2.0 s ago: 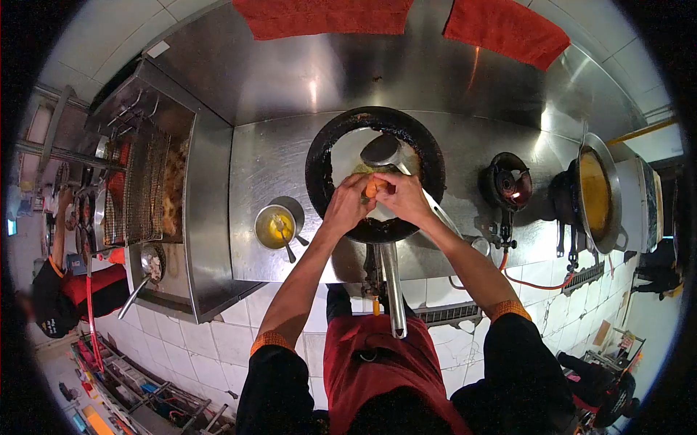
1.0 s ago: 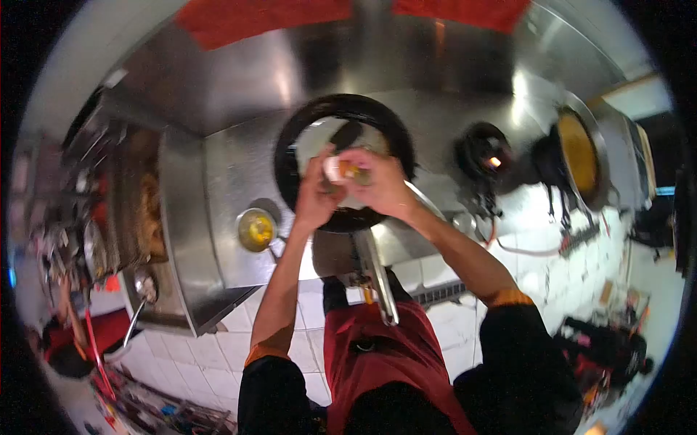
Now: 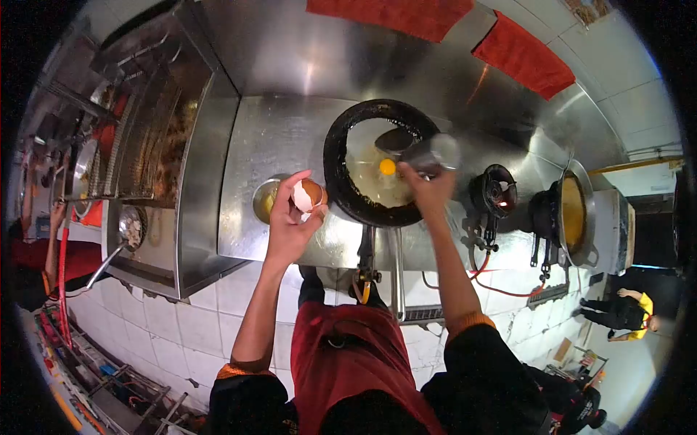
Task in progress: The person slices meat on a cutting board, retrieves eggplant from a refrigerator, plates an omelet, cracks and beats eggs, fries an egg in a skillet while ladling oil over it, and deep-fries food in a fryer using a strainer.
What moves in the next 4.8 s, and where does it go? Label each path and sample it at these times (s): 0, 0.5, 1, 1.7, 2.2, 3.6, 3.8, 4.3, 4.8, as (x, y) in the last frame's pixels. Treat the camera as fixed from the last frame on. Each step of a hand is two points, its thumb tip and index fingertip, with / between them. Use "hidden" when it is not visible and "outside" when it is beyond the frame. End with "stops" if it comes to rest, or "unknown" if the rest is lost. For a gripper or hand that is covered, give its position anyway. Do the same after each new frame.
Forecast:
brown egg shell: (307, 196) (237, 291) (308, 420) hidden hidden hidden hidden hidden hidden
steel seasoning shaker: (433, 156) (398, 152) (451, 305) (425, 318) (397, 332) (466, 230) (514, 238) (271, 197) (291, 225)
left hand: (324, 210)/(309, 174) (255, 302)/(227, 277) (309, 415)/(301, 417) (317, 432)/(326, 434) (210, 380)/(207, 365) (261, 240)/(264, 237) (253, 262)/(256, 261) (224, 313)/(226, 306) (245, 260)/(246, 258)
right hand: (413, 165)/(443, 150) (397, 170)/(433, 135) (435, 298)/(435, 280) (363, 390)/(368, 385) (252, 338)/(254, 334) (470, 241)/(483, 224) (507, 246)/(509, 244) (254, 206)/(275, 191) (290, 244)/(295, 211)

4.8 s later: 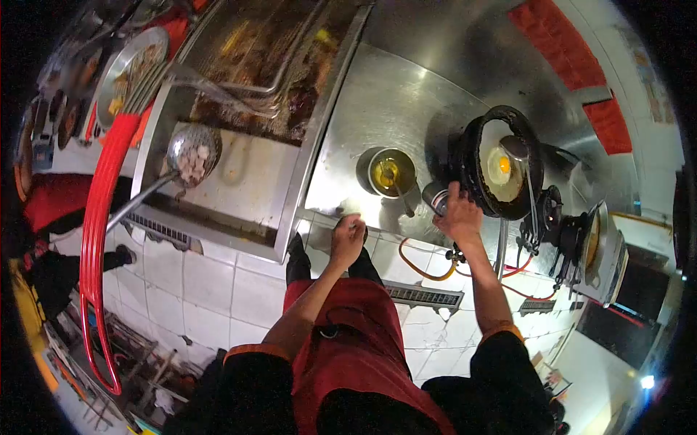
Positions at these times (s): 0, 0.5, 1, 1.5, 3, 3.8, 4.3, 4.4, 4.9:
small steel cup of eggs: (391, 173) (387, 172) (365, 161) (362, 157) (359, 151) (362, 153) (365, 154) (364, 155) (373, 163)
metal fork: (403, 200) (397, 187) (377, 185) (380, 175) (379, 169) (384, 172) (386, 173) (389, 174) (398, 184)
left hand: (364, 223)/(359, 220) (375, 193)/(369, 194) (351, 183)/(351, 189) (349, 176)/(349, 183) (342, 176)/(339, 183) (345, 172)/(344, 176) (343, 176)/(344, 178) (341, 183)/(341, 185) (360, 218)/(361, 223)
right hand: (439, 217)/(453, 186) (395, 194)/(397, 186) (390, 188)/(384, 181) (384, 191)/(378, 182) (383, 196)/(380, 187) (386, 193)/(380, 186) (390, 193)/(383, 188) (389, 199)/(385, 193) (412, 235)/(410, 232)

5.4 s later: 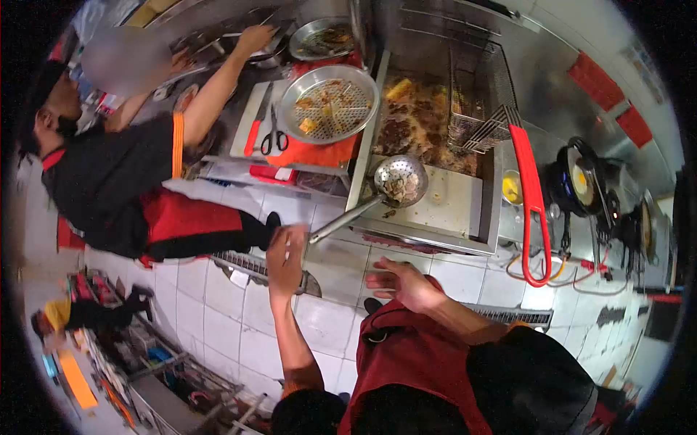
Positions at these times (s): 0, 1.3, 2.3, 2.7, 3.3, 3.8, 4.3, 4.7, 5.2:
long-handled strainer with meat: (400, 181) (404, 114) (405, 119) (398, 112) (408, 121) stops
left hand: (311, 241)/(312, 239) (243, 113)/(246, 115) (267, 81)/(268, 77) (245, 108)/(241, 108) (250, 109)/(252, 99) (263, 117)/(263, 111) (300, 96)/(303, 91) (303, 112)/(300, 108) (305, 115)/(306, 110)
right hand: (388, 257)/(376, 268) (402, 148)/(398, 156) (395, 148)/(390, 155) (392, 151)/(388, 159) (399, 159)/(393, 166) stops

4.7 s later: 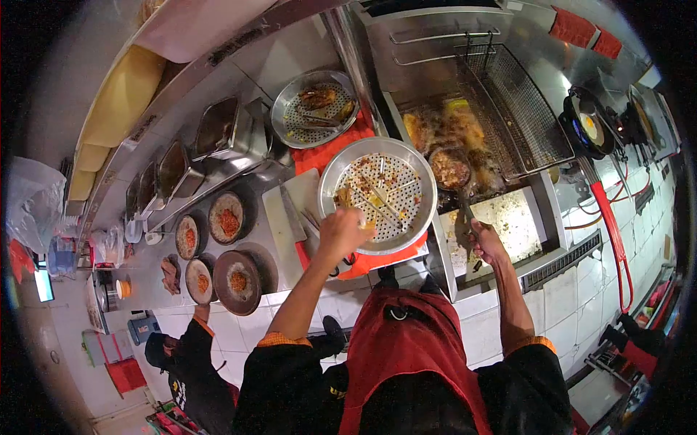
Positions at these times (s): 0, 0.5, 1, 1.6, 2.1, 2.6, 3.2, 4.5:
metal tongs: (380, 198) (380, 198) (380, 198) (380, 199) (384, 200) (292, 114) (288, 144) (288, 144)
square piece of fried tofu: (368, 227) (368, 218) (334, 154) (300, 91) stops
left hand: (366, 225)/(356, 220) (362, 222)/(357, 215) (296, 94)/(290, 93) (373, 216)/(377, 213) (375, 210)/(377, 207) (287, 116)/(284, 122) (299, 167)/(296, 165) (326, 194)/(315, 191)

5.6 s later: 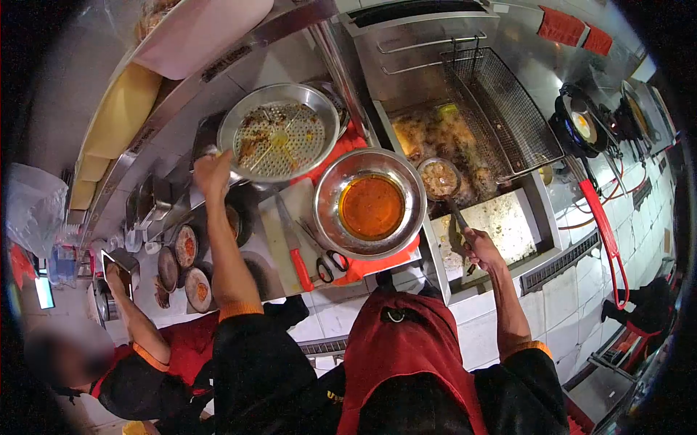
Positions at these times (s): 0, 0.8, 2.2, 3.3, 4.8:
round perforated steel tray: (279, 133) (309, 114) hidden hidden hidden
steel bowl of oil: (369, 203) (367, 204) (561, 55) (603, 80) (613, 115)
left hand: (230, 153)/(221, 163) (321, 231)/(320, 240) (568, 46)/(558, 46) (617, 87)/(611, 83) (623, 94)/(620, 91)
right hand: (469, 228)/(463, 238) (469, 226)/(465, 237) (452, 214)/(452, 222) (458, 221)/(459, 223) (469, 222)/(467, 221)

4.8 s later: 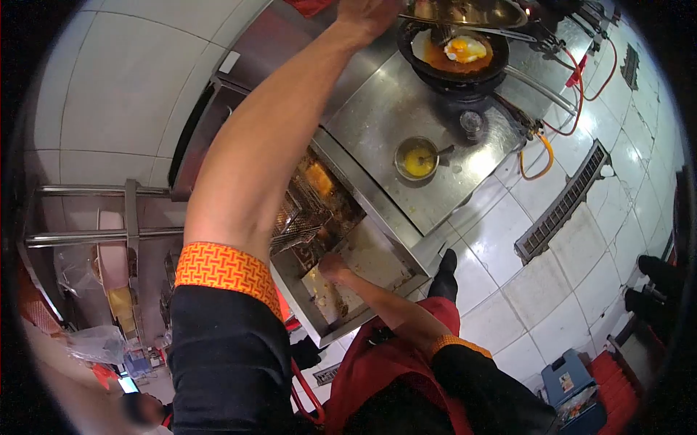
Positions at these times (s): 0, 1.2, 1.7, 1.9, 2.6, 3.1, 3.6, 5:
steel bowl of oil: (457, 13) (454, 40) (457, 44) (453, 46) (453, 39) (456, 45) (456, 50) (457, 54)
left hand: outside (394, 43)/(393, 37) (401, 45)/(400, 42) (400, 45)/(401, 38) (405, 43)/(402, 25) (411, 44)/(408, 25) (413, 52)/(409, 30) (412, 58)/(411, 43)

